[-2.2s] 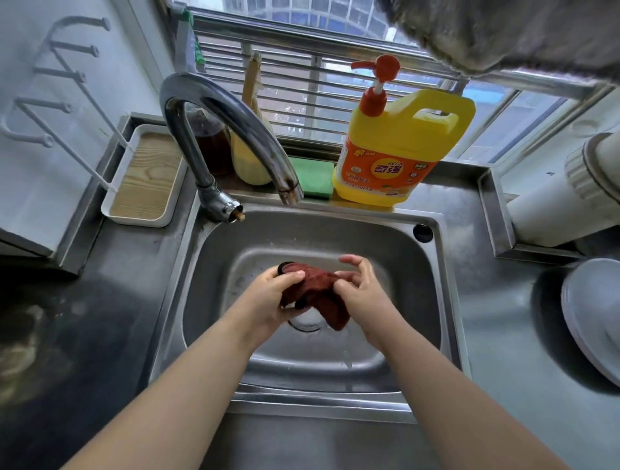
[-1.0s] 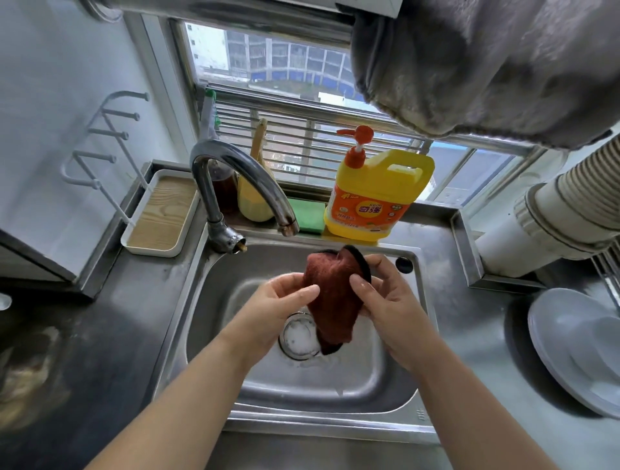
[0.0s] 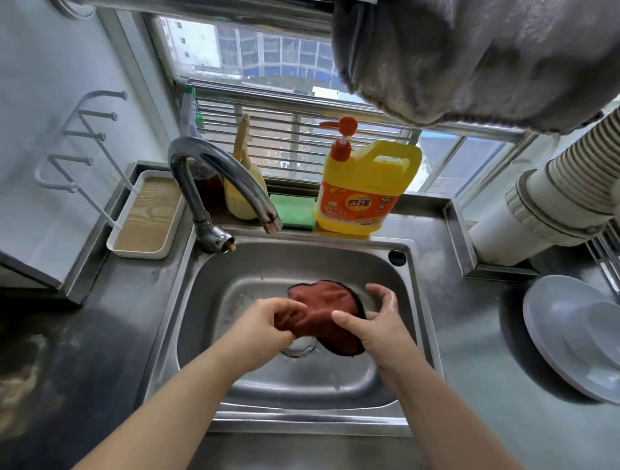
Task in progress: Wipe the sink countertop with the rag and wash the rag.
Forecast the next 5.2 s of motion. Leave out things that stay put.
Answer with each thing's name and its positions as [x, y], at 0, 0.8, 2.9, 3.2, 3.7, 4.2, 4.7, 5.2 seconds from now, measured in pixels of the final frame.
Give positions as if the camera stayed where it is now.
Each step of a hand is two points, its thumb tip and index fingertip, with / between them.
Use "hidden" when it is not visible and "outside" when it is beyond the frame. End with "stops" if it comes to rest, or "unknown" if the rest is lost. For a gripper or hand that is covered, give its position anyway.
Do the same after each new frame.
dark red rag with black trim: [325, 312] [334, 373] hidden [375, 262] [382, 288] [278, 387] [232, 292] [245, 311]
left hand: [293, 333]/[312, 312] [285, 315]/[281, 298] [218, 317]/[218, 306] [231, 317]/[238, 313] [268, 317]/[272, 318] [210, 314]/[219, 311] [189, 311]/[187, 303] [201, 326]/[209, 317]
right hand: [329, 318]/[358, 287] [343, 362]/[328, 356] unknown

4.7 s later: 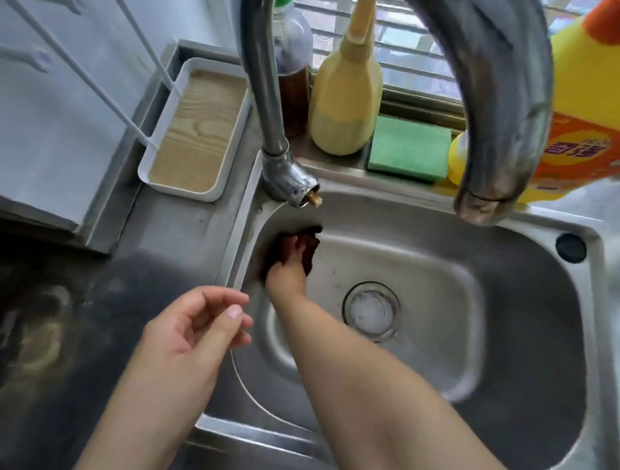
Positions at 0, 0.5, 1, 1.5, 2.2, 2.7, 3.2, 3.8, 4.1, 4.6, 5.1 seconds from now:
dark red rag with black trim: [297, 250] [311, 274] [448, 295] [429, 394] [354, 359] [323, 250] [281, 318] [297, 285] [310, 293] [424, 371] [431, 383]
left hand: [252, 308]/[251, 299] [275, 351]/[287, 333] [351, 357]/[357, 351] [297, 344]/[309, 351] [269, 324]/[286, 319] [258, 339]/[250, 324] [236, 360]/[248, 337] [274, 345]/[290, 335] [318, 356]/[326, 345] [338, 323]/[353, 324] [312, 316]/[325, 318]
right hand: [280, 263]/[291, 235] [305, 299]/[285, 269] [455, 327]/[431, 287] [422, 390]/[424, 413] [330, 362]/[339, 347] [312, 280]/[322, 238] [286, 343]/[276, 298] [290, 311]/[275, 280] [320, 313]/[302, 303] [427, 382]/[414, 361] [426, 380]/[422, 359]

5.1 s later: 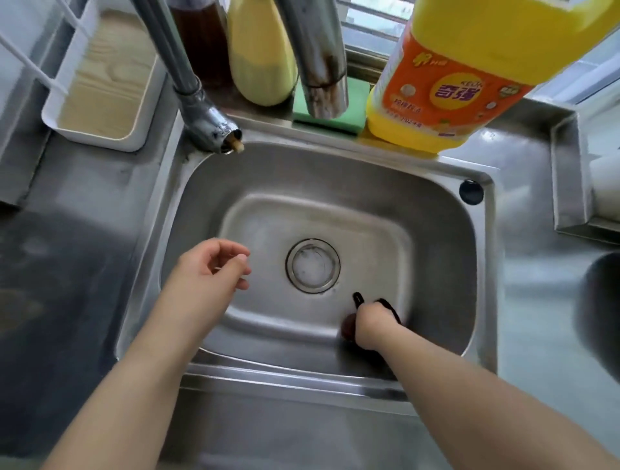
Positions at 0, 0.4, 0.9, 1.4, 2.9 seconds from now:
dark red rag with black trim: [364, 322] [221, 309] [217, 263] [272, 275] [98, 218]
left hand: [238, 256]/[248, 254] [174, 256]/[183, 251] [146, 240]/[154, 227] [247, 268]/[255, 234] [72, 205]/[59, 200]
right hand: [359, 319]/[358, 303] [222, 304]/[229, 302] [230, 278]/[207, 250] [301, 275]/[276, 245] [240, 300]/[217, 293]

